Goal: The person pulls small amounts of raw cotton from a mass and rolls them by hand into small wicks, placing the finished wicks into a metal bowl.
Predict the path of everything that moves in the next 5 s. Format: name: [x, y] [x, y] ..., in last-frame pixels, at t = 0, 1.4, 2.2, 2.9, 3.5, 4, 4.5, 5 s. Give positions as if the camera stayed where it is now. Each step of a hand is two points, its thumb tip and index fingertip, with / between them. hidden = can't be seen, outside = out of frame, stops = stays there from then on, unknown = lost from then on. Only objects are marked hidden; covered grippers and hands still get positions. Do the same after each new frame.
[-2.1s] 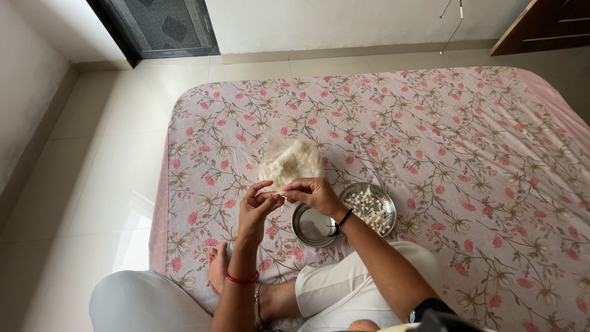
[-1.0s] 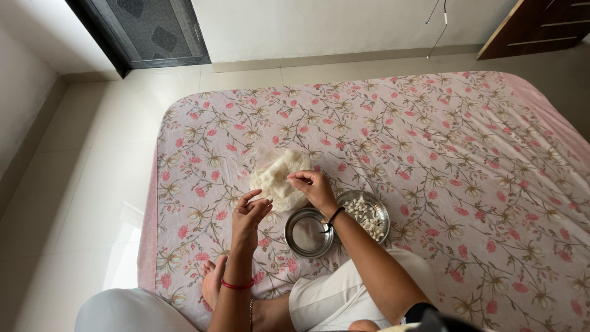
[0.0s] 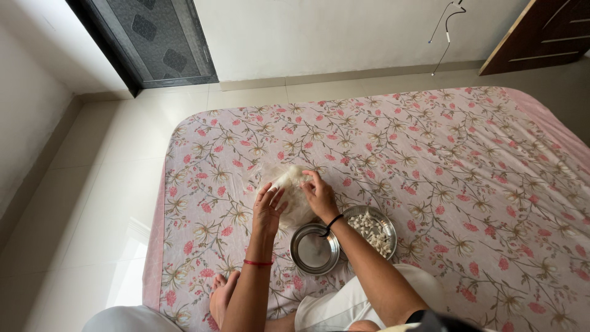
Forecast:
small white cotton wick: [275, 187] [264, 245] [271, 250] [272, 244] [264, 244] [266, 252] [267, 250] [266, 247]
left hand: [270, 192]/[270, 185] [256, 250]/[257, 241] [265, 252]/[268, 243] [271, 255]/[268, 241] [259, 250]/[255, 241] [260, 252]/[262, 240] [260, 254]/[262, 240] [265, 255]/[264, 241]
right hand: [303, 183]/[304, 171] [295, 239]/[298, 236] [272, 257]/[273, 250] [275, 249]/[277, 254] [272, 250]/[268, 239] [271, 256]/[269, 252] [267, 254]/[272, 254] [268, 251]/[272, 251]

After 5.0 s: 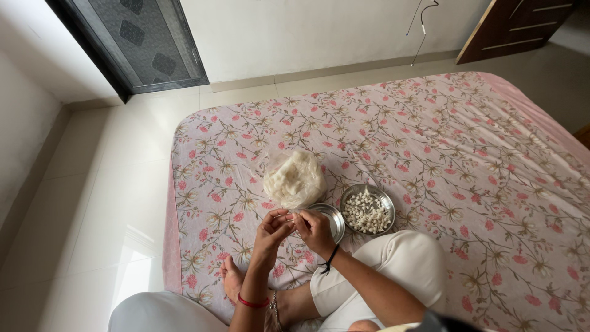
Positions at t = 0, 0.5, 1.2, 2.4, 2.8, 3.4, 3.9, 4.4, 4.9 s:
small white cotton wick: [290, 215] [294, 214] [288, 218] [304, 218] [281, 221] [283, 215] [278, 210] stops
left hand: [289, 224]/[287, 212] [292, 223]/[289, 210] [283, 222]/[281, 211] [309, 279]/[293, 283] [322, 293]/[306, 296] [281, 223]/[278, 209] [273, 218]/[271, 209] [272, 219]/[271, 211] [267, 218]/[272, 214]
right hand: [295, 216]/[297, 217] [298, 212]/[295, 216] [293, 219]/[293, 216] [304, 219]/[305, 222] [286, 222]/[296, 236] [284, 207]/[295, 223] [286, 208]/[284, 202] [280, 217]/[280, 212] [285, 210]/[286, 211]

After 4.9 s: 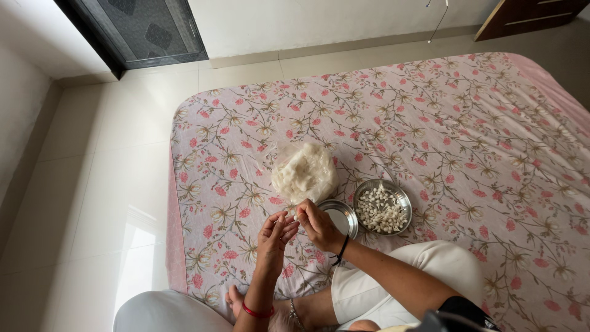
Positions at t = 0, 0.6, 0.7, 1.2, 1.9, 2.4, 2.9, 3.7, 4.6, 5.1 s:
small white cotton wick: [293, 213] [298, 217] [298, 218] [299, 223] [295, 220] [308, 206] hidden hidden hidden hidden
left hand: [280, 219]/[285, 214] [285, 223]/[287, 216] [286, 224]/[287, 215] [298, 231]/[293, 218] [285, 224]/[283, 214] [282, 221]/[288, 215] [283, 219]/[291, 216] [297, 191]/[292, 185] [296, 181]/[292, 175] [299, 177]/[295, 172]
right hand: [300, 213]/[301, 213] [304, 215]/[305, 220] [304, 215]/[307, 221] [301, 216]/[306, 226] [297, 230]/[295, 216] [309, 208]/[313, 206] [371, 188]/[391, 193] [320, 171]/[315, 161] [310, 173]/[310, 169] [310, 172]/[309, 171]

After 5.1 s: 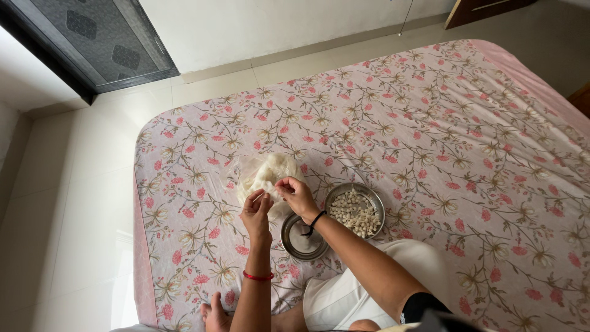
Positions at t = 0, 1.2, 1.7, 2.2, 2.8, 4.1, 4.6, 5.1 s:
small white cotton tuft: [271, 192] [268, 206] [264, 210] [261, 212] stops
left hand: [266, 196]/[262, 190] [253, 215]/[251, 209] [258, 221]/[254, 213] [252, 221]/[248, 213] [252, 220]/[249, 213] [257, 223]/[252, 214] [253, 222]/[248, 216] [250, 222]/[251, 214]
right hand: [276, 189]/[277, 188] [279, 195]/[277, 189] [270, 208]/[268, 203] [267, 216]/[264, 199] [267, 213]/[262, 201] [266, 212]/[263, 213] [276, 204]/[273, 205] [268, 210]/[268, 211]

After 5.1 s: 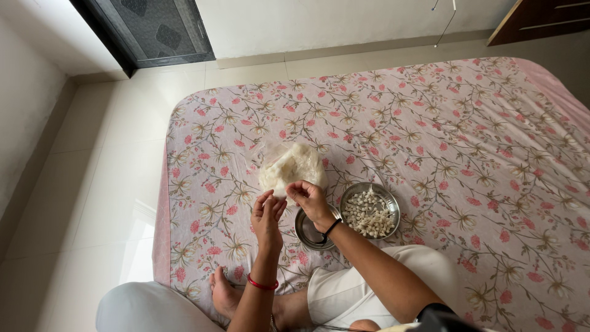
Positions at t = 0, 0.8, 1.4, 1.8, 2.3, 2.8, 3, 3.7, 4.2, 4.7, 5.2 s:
small white cotton tuft: [280, 192] [277, 191] [281, 191] [281, 192] [281, 190] [281, 193] [281, 191] [279, 195] [280, 183] [292, 174] [283, 181]
left hand: [270, 199]/[271, 192] [274, 200]/[268, 193] [270, 201]/[265, 195] [271, 201]/[267, 195] [273, 200]/[271, 193] [273, 200]/[271, 192] [272, 198]/[273, 191] [264, 196]/[260, 191] [271, 183]/[267, 178] [288, 174]/[285, 170] [274, 188]/[272, 183]
right hand: [289, 190]/[288, 191] [286, 195]/[284, 189] [296, 186]/[293, 179] [283, 200]/[283, 186] [283, 199]/[285, 183] [291, 191]/[288, 190] [286, 198]/[286, 196] [289, 190]/[293, 186] [287, 186]/[290, 182] [302, 180]/[303, 179] [298, 178]/[291, 177]

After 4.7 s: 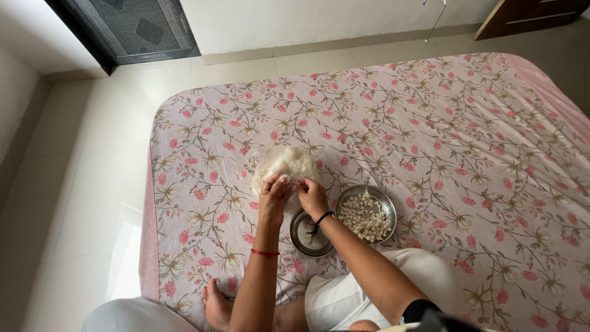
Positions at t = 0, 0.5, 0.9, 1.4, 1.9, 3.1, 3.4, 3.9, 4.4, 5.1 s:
small white cotton tuft: [285, 180] [276, 188] [268, 209] [268, 215] [269, 215] [267, 220] [269, 217] [272, 213] [273, 219] [271, 220]
left hand: [281, 180]/[278, 176] [267, 196]/[264, 190] [257, 216]/[256, 209] [262, 221]/[258, 213] [262, 222]/[258, 213] [266, 223]/[262, 214] [268, 223]/[263, 212] [267, 224]/[261, 213] [271, 226]/[258, 210] [270, 226]/[262, 215]
right hand: [295, 186]/[296, 184] [291, 185]/[284, 184] [281, 204]/[275, 200] [280, 214]/[273, 213] [278, 216]/[271, 213] [272, 224]/[271, 219] [273, 223]/[275, 219] [274, 225]/[277, 207] [277, 225]/[274, 217] [276, 225]/[276, 219]

